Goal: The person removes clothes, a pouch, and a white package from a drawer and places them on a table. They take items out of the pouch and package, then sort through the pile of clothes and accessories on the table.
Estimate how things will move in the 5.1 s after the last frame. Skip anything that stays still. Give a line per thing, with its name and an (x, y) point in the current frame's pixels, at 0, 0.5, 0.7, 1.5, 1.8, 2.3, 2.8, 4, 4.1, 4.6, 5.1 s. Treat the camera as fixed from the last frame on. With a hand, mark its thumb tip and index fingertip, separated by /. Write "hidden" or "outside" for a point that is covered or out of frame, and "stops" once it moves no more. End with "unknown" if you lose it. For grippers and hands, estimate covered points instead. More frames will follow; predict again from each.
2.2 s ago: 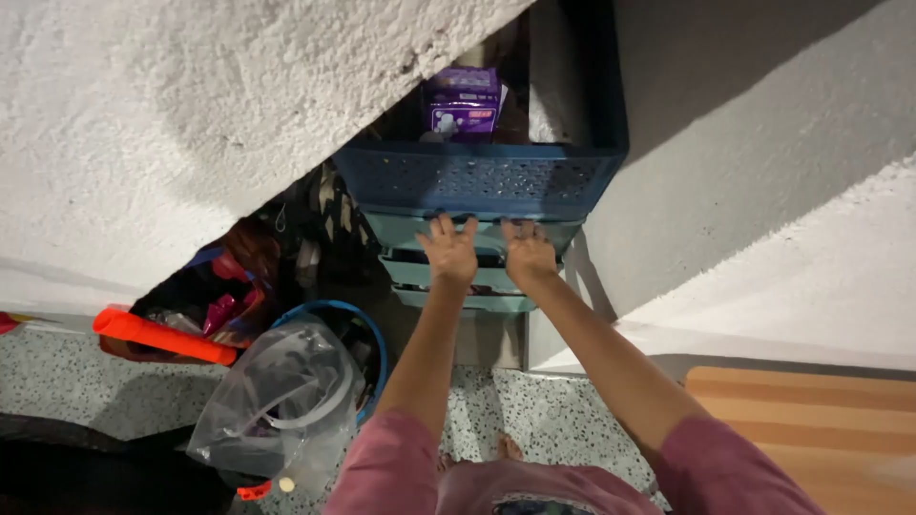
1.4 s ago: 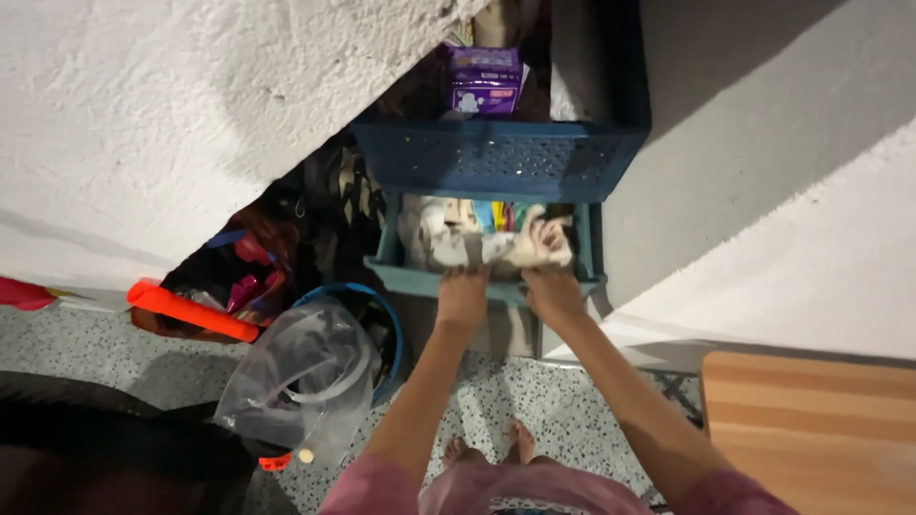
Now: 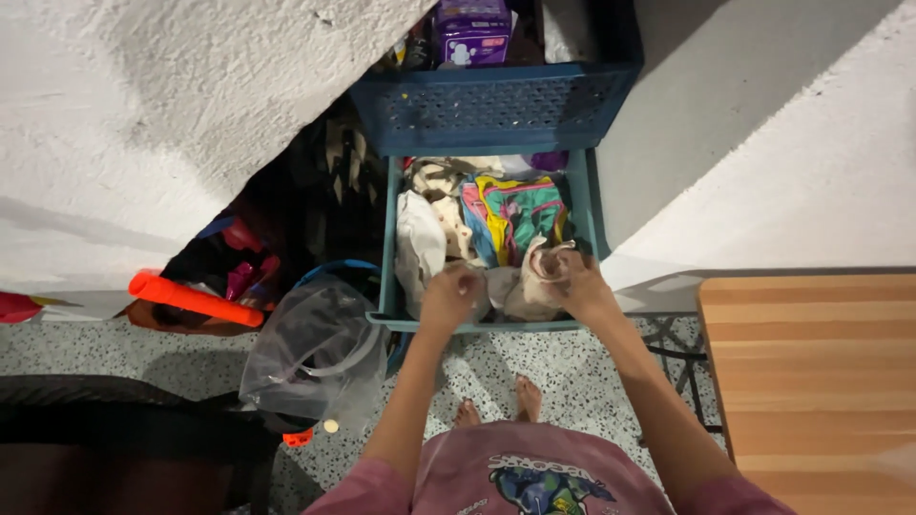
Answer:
bundle of cream, white and teal clothes: (484, 243) (490, 252) (491, 249) (505, 242) (504, 240) (501, 247) (482, 246) (702, 320) (744, 325) outside (818, 373)
left hand: (480, 284)/(474, 279) (444, 257)/(424, 269) (453, 246)/(443, 257) (527, 257)/(466, 237) (529, 252)/(484, 221) (515, 260)/(466, 236) (501, 269)/(446, 240) (737, 361)/(685, 326) (776, 369)/(719, 331) outside/(901, 354) (788, 394)/(729, 351)
right hand: (548, 288)/(559, 252) (526, 256)/(565, 227) (520, 250)/(545, 230) (530, 242)/(557, 234) (530, 246)/(549, 237) (519, 243)/(538, 231) (510, 247)/(537, 232) (726, 334)/(737, 299) (765, 342)/(778, 308) outside (872, 401)/(908, 382)

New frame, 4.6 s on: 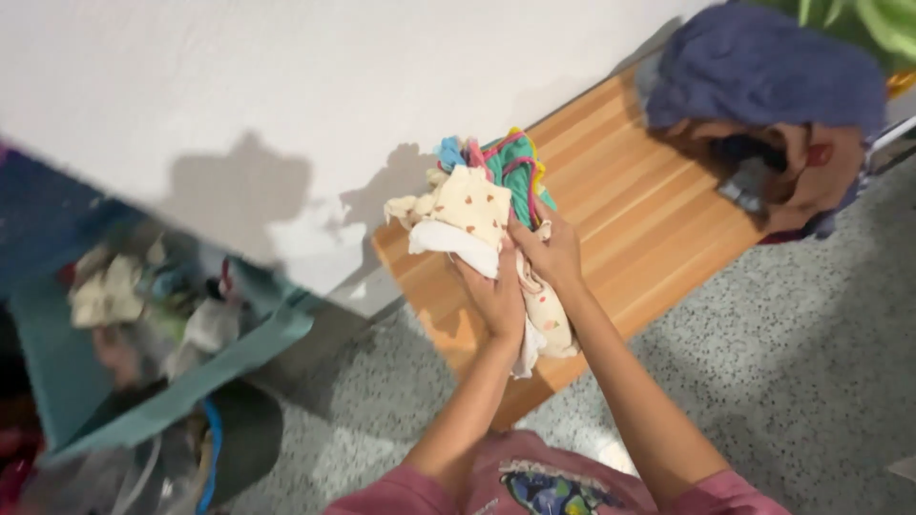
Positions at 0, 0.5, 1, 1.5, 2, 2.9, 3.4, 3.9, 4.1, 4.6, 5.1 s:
bundle of cream, white and teal clothes: (484, 222) (505, 250) (576, 222) stops
crumpled white cloth: (205, 332) (205, 332) (205, 332) (205, 332) (114, 399) (135, 369) (291, 314) (528, 280) (533, 280) (527, 275) (522, 265)
left hand: (508, 243)/(463, 225) (499, 275)/(449, 266) (390, 313)/(354, 311) (239, 424)/(209, 420) (169, 386)/(142, 378) (191, 356)/(179, 336) (328, 316)/(314, 289) (528, 295)/(509, 255) (535, 301)/(518, 266) (543, 319)/(538, 271) (537, 304)/(535, 271)
right hand: (512, 221)/(523, 191) (540, 248)/(556, 218) (381, 307)/(366, 281) (222, 418)/(208, 400) (202, 373)/(182, 359) (177, 329)/(185, 313) (326, 291)/(331, 265) (549, 306)/(567, 281) (545, 304)/(560, 286) (548, 307)/(572, 277) (542, 302)/(561, 284)

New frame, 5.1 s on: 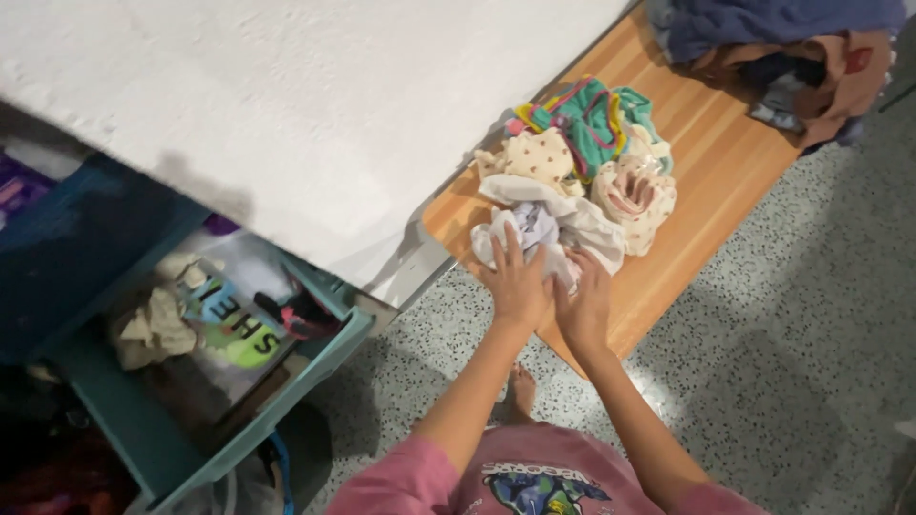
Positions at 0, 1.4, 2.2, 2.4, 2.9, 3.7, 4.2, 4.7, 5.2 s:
crumpled white cloth: (527, 239) (467, 272) stops
bundle of cream, purple and tulle fabrics with printed bag: (203, 308) (229, 319) (253, 338) (245, 341) (230, 369) (239, 360) (304, 348) (520, 240) (539, 204)
left hand: (551, 281)/(543, 244) (226, 328)/(187, 319) (219, 364)/(214, 372) (242, 371)/(185, 372) (206, 407)/(206, 386) (250, 359)/(210, 343) (278, 368)/(276, 327) (496, 257)/(471, 210) (535, 250)/(493, 198)
right hand: (557, 278)/(576, 255) (256, 262)/(237, 227) (283, 305)/(288, 262) (290, 345)/(288, 295) (238, 321)/(262, 319) (267, 340)/(270, 335) (370, 291)/(366, 290) (548, 233)/(551, 201) (555, 234)/(580, 199)

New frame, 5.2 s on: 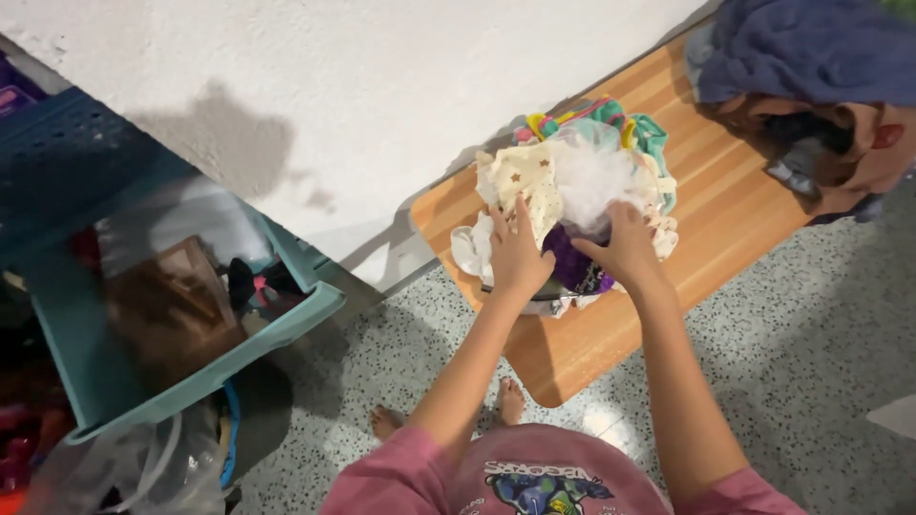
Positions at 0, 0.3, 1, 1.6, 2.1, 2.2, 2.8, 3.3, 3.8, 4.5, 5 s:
bundle of cream, purple and tulle fabrics with printed bag: (565, 207) (556, 212) (550, 258) stops
pink headband with black bow: (262, 289) (262, 289) (320, 284) (296, 286) (275, 281) (272, 289) (398, 243) (610, 157) (585, 199) (585, 199) hidden
plain cream cloth: hidden hidden hidden (294, 345) (279, 313) (276, 308) (268, 315) (571, 206) (608, 225) (585, 260) hidden
translucent pink zip pouch: (172, 312) (172, 312) (172, 312) (172, 312) (172, 312) (172, 312) (172, 312) (172, 312) (172, 312) (172, 312) (218, 325)
left hand: (551, 257)/(515, 194) (518, 246)/(475, 200) (277, 330)/(255, 320) (284, 317)/(284, 315) (325, 307)/(327, 309) (320, 321)/(318, 312) (293, 237)/(294, 225) (571, 177)/(542, 123) (574, 237)/(581, 191) (361, 275)/(343, 250) (232, 352)/(217, 343)
right hand: (575, 243)/(609, 210) (554, 227)/(586, 180) (345, 306)/(332, 269) (329, 287)/(335, 272) (328, 295)/(327, 288) (318, 300)/(318, 293) (443, 262)/(445, 253) (603, 225)/(608, 199) (626, 214)/(644, 191) (370, 259)/(370, 250) (309, 290)/(310, 280)

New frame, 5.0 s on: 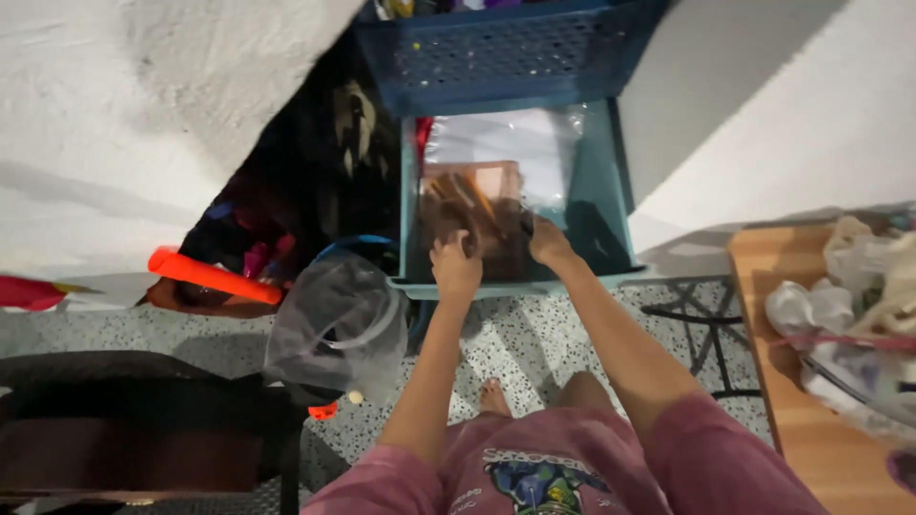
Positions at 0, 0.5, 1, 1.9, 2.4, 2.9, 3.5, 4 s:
translucent pink zip pouch: (472, 217) (472, 237) (493, 243) (523, 264) (489, 274) (452, 256) (430, 256) (365, 299)
small white socks: hidden hidden (405, 247) (405, 247) (405, 247) (405, 247) (446, 250) (460, 251)
left hand: (475, 248)/(466, 233) (490, 254)/(487, 246) (486, 202)/(467, 155) (507, 245)/(500, 242) (458, 255)/(452, 251) (390, 254)/(390, 257) (413, 282)/(415, 281) (358, 279)/(368, 281)
right hand: (530, 231)/(531, 224) (507, 240)/(504, 247) (526, 234)/(496, 226) (513, 231)/(516, 238) (526, 232)/(525, 230) (549, 184)/(551, 193) (530, 182)/(518, 192) (474, 249)/(477, 248)

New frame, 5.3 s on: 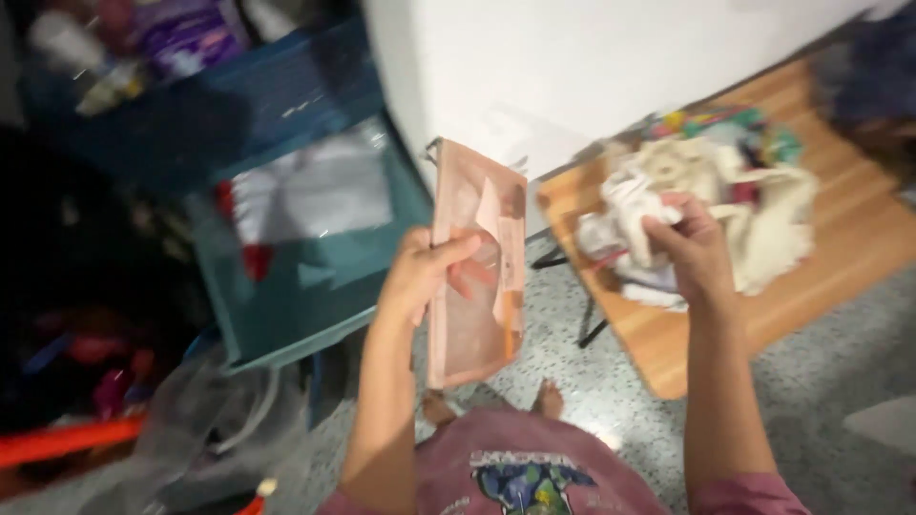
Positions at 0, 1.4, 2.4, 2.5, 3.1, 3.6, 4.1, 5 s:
translucent pink zip pouch: (477, 265) (408, 273) (314, 333) (306, 348) (321, 368) (349, 416) (312, 477) outside
small white socks: (634, 207) (615, 170) hidden hidden hidden hidden hidden hidden
white package in clear plastic: (315, 189) (315, 189) (353, 188) (348, 201) (322, 301) (285, 351) (248, 390) outside
left hand: (476, 240)/(486, 242) (387, 254)/(399, 248) (281, 329)/(291, 325) (270, 348)/(278, 339) (293, 374)/(303, 364) (275, 405)/(285, 380) (259, 430)/(247, 417) outside
right hand: (648, 221)/(657, 202) (454, 230)/(452, 225) (414, 205)/(419, 206) (403, 220)/(407, 224) (366, 319)/(362, 324) (361, 387)/(362, 398) (393, 394)/(391, 395) outside

